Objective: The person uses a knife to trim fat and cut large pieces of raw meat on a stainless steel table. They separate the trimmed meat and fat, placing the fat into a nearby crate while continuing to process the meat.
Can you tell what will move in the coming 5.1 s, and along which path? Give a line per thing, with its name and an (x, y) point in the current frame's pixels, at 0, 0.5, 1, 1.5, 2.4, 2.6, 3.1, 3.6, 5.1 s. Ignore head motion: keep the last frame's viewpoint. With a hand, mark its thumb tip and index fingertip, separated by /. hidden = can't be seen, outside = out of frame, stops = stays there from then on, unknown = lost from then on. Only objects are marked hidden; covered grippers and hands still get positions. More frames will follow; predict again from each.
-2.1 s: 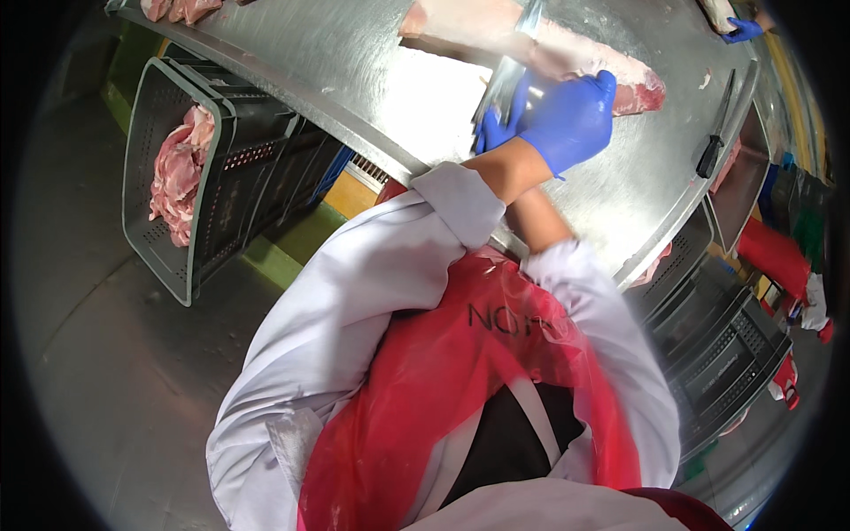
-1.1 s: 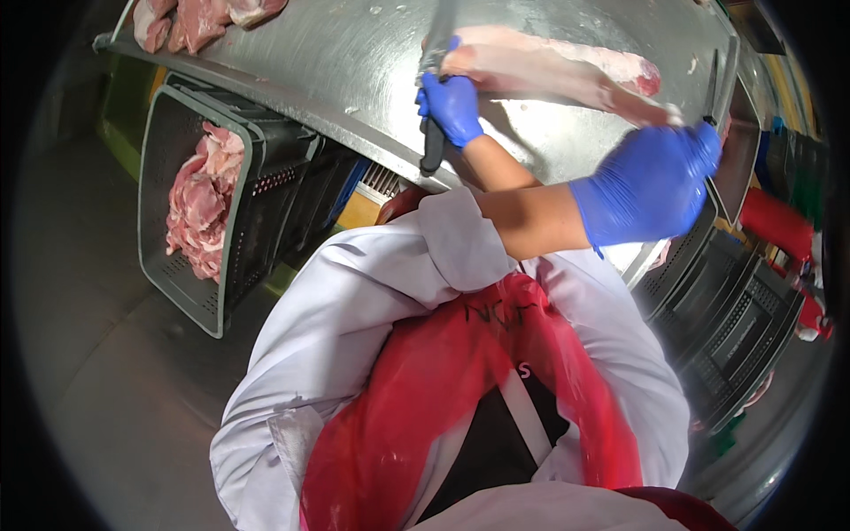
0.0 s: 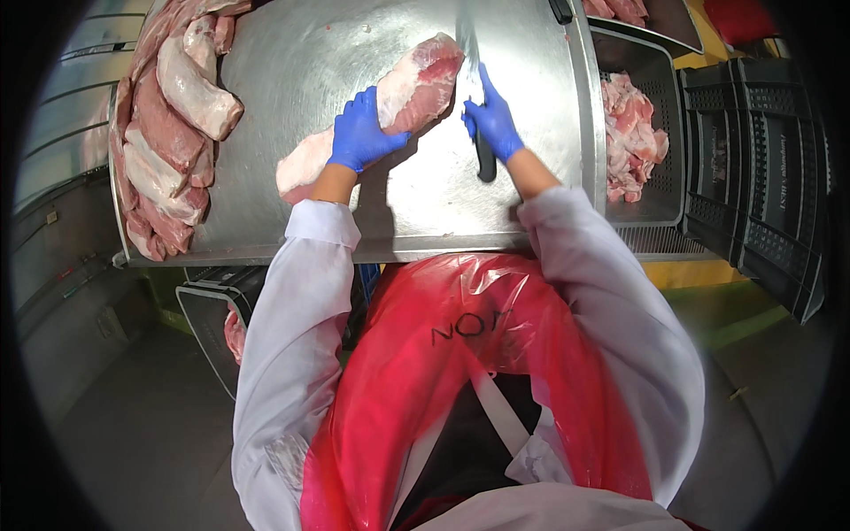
black-handled butcher knife: (474, 86) (473, 87) (479, 172) (573, 152) (456, 152) (450, 119) (442, 158) (408, 139) (317, 166)
long raw pork loin: (377, 117) (381, 119) (389, 124) (391, 129) (392, 132) (388, 123) (357, 128) stops
long strip of fat and meat: hidden hidden hidden hidden (448, 75) (450, 64) (432, 75) (421, 78) hidden
left hand: (405, 134)/(375, 89) (405, 139)/(385, 91) (411, 144)/(390, 90) (463, 81)/(446, 69) (443, 62)/(433, 59) (441, 50)/(432, 43) (437, 30)/(431, 27) (443, 11)/(444, 15) unknown
right hand: (467, 104)/(482, 67) (460, 100)/(480, 64) (479, 189)/(490, 147) (558, 175)/(582, 142) (454, 151)/(453, 111) (441, 128)/(442, 87) (434, 152)/(429, 124) (406, 148)/(406, 105) (323, 186)/(320, 147)

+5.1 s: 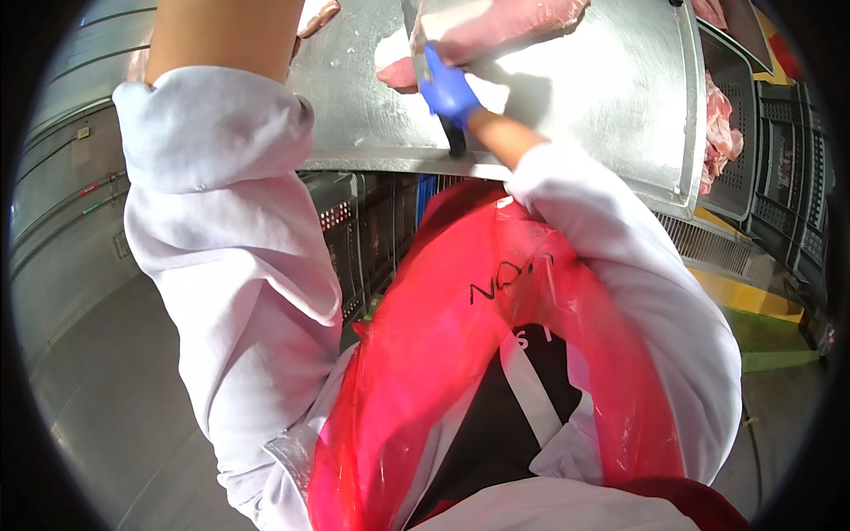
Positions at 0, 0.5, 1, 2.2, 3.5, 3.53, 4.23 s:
black-handled butcher knife: (425, 66) (401, 97) (457, 151) (521, 88) hidden hidden (649, 39)
long raw pork loin: (481, 32) (481, 32) (481, 32) (481, 32) (492, 22) (490, 22) (497, 72)
long strip of fat and meat: hidden hidden outside (629, 87) hidden hidden hidden
small pink meat scrap: hidden hidden hidden (528, 108) (747, 59) (746, 65) hidden
right hand: (428, 87)/(431, 49) (402, 107)/(407, 67) (497, 172)/(460, 126) (558, 119)/(543, 104) unknown

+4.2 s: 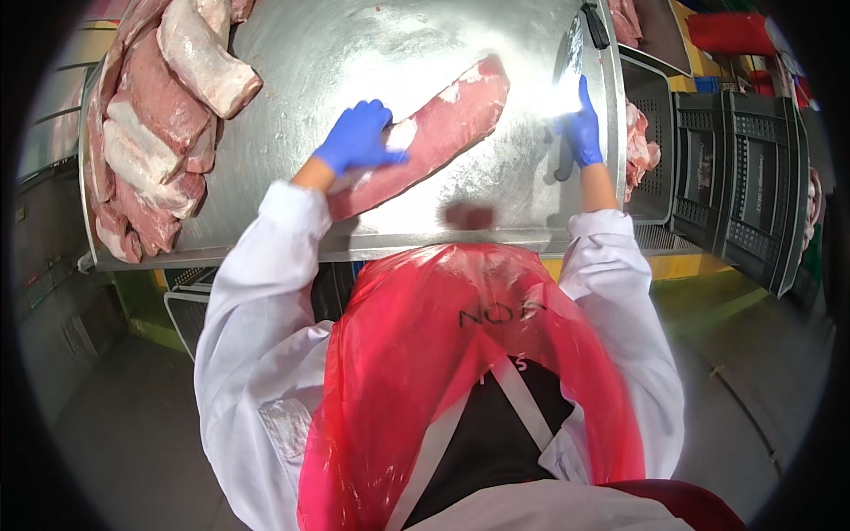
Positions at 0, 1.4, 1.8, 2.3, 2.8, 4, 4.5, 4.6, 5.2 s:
black-handled butcher knife: (571, 90) (518, 140) (504, 135) (497, 167) (447, 136) (455, 164) (483, 164) (464, 149) (517, 222)
long raw pork loin: (422, 141) (402, 136) (402, 136) (402, 136) (402, 136) (405, 144) (412, 149) (411, 150) (408, 160)
thin pink meat strip: hidden (481, 72) (482, 56) (450, 55) (180, 318) hidden hidden hidden hidden
left hand: (402, 160)/(389, 121) (496, 65)/(483, 64) (507, 43)/(497, 38) (484, 13)/(470, 10) (143, 354)/(140, 346) (324, 171)/(314, 168) (349, 174)/(338, 171) (349, 174)/(338, 171) (386, 166)/(367, 157)
right hand: (558, 106)/(581, 79) (523, 155)/(514, 114) (507, 145)/(493, 103) (507, 177)/(487, 133) (448, 147)/(440, 106) (464, 184)/(449, 138) (488, 180)/(472, 136) (473, 169)/(461, 126) (508, 238)/(512, 185)

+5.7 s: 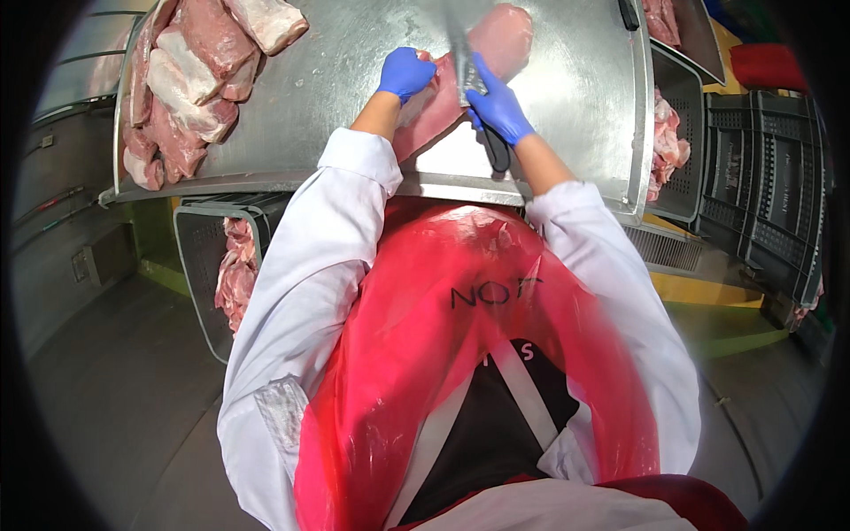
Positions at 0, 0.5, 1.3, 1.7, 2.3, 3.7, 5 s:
black-handled butcher knife: (471, 82) (464, 135) (459, 141) (449, 140) (441, 164) (447, 76) (432, 151)
white strip of silverskin and fat: (421, 82) (401, 99) (401, 112) (392, 116) (386, 123) hidden hidden
left hand: (433, 68)/(429, 72) (409, 55)/(406, 60) (419, 83)/(420, 75) (422, 77)/(427, 72) (403, 78)/(405, 75) (352, 117)/(352, 118) (348, 135)/(343, 136)
right hand: (469, 93)/(475, 58) (465, 143)/(453, 106) (454, 139)/(444, 104) (438, 128)/(429, 98) (432, 155)/(419, 118) (444, 84)/(444, 45) (424, 158)/(418, 113)

